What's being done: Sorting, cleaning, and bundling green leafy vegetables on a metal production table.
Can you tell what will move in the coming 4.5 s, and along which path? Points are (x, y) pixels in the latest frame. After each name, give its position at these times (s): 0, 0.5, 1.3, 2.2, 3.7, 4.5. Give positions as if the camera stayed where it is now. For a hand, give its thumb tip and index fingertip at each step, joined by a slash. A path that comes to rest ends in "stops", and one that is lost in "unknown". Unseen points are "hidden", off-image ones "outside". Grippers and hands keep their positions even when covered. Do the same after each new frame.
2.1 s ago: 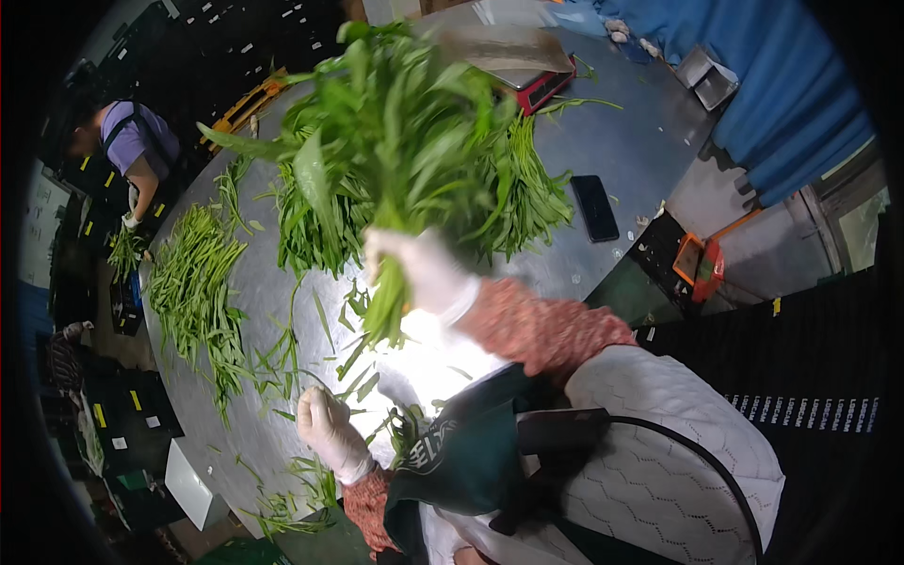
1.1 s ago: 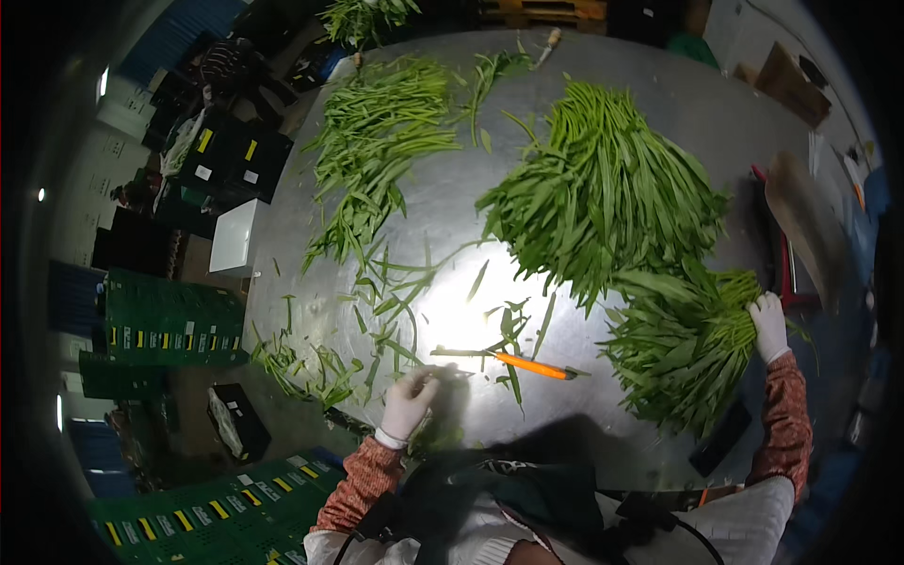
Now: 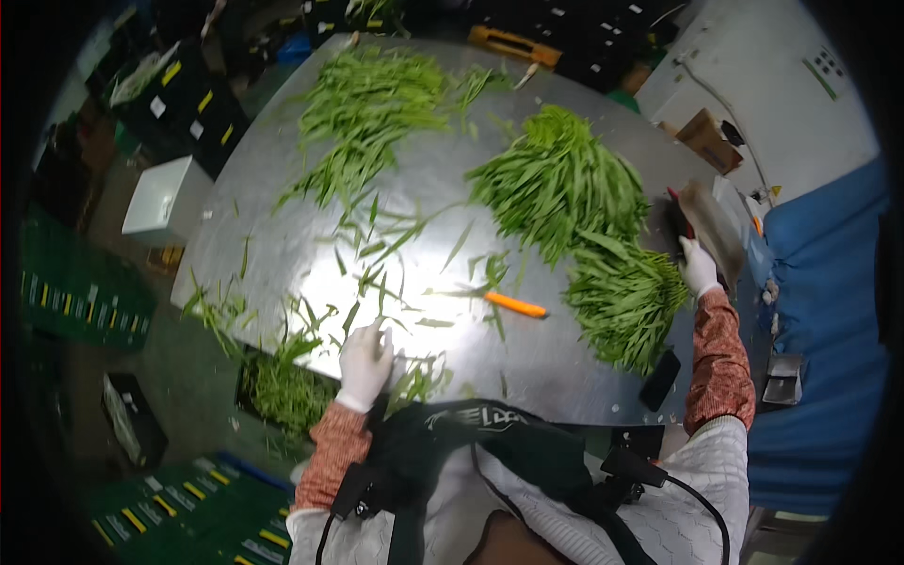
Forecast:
bunch of water spinach: (353, 148) (353, 148) (327, 182) (337, 163) (276, 251) (279, 255)
left hand: (395, 344)/(383, 327) (352, 349)/(327, 326) (348, 355)/(329, 333) (356, 358)/(334, 335) (336, 311)/(335, 305) (327, 305)/(329, 292)
right hand: (682, 261)/(679, 244) (452, 240)/(443, 225) (376, 172)/(377, 159) (406, 153)/(405, 140) (400, 166)/(390, 157) (364, 199)/(373, 190)

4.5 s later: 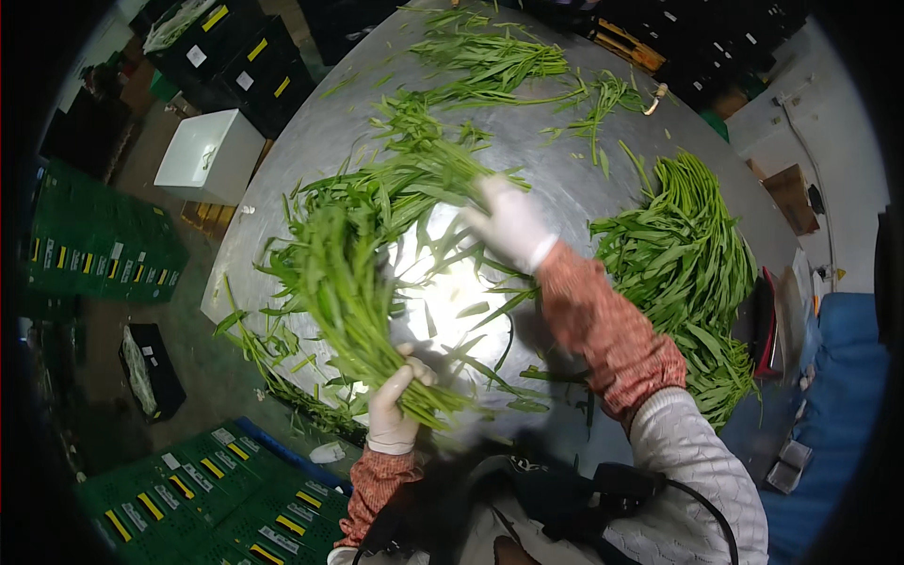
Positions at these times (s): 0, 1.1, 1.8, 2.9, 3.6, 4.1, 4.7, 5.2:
bunch of water spinach: (346, 304) (307, 335) (356, 333) (333, 335) (369, 374) (428, 357) (473, 376) (441, 458)
left hand: (407, 371)/(407, 348) (374, 375)/(371, 357) (414, 377)/(410, 350) (423, 371)/(420, 359) (447, 394)/(450, 366) (418, 418)/(406, 407) (395, 459)/(375, 441) (412, 407)/(406, 386)
right hand: (463, 226)/(474, 213) (529, 245)/(524, 231) (417, 399)/(420, 357) (485, 350)/(485, 290) (440, 443)/(442, 354) (488, 395)/(495, 366) (511, 395)/(523, 373) (586, 389)/(599, 345)

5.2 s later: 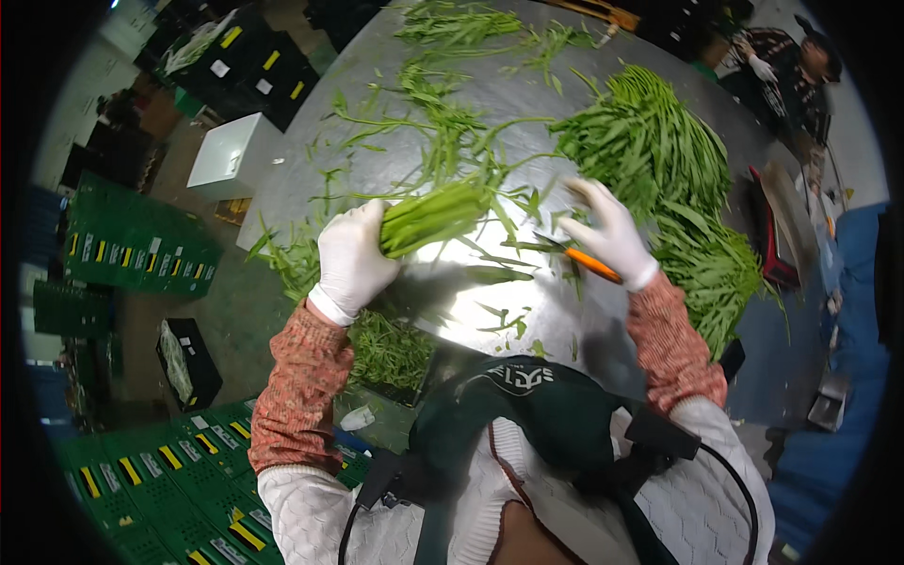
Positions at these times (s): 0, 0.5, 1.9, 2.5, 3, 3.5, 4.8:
bunch of water spinach: (395, 233) (398, 312) (460, 273) (465, 273) (456, 270) stops
left hand: (394, 246)/(385, 218) (407, 269)/(403, 249) (478, 230)/(479, 218) (486, 247)/(486, 229) (454, 228)/(459, 220) (445, 221)/(452, 214) (438, 227)/(443, 213)
right hand: (557, 238)/(558, 195) (584, 268)/(589, 240) (512, 223)/(488, 213) (500, 248)/(484, 223) (488, 264)/(475, 244) (491, 250)/(486, 255) (512, 202)/(505, 205)

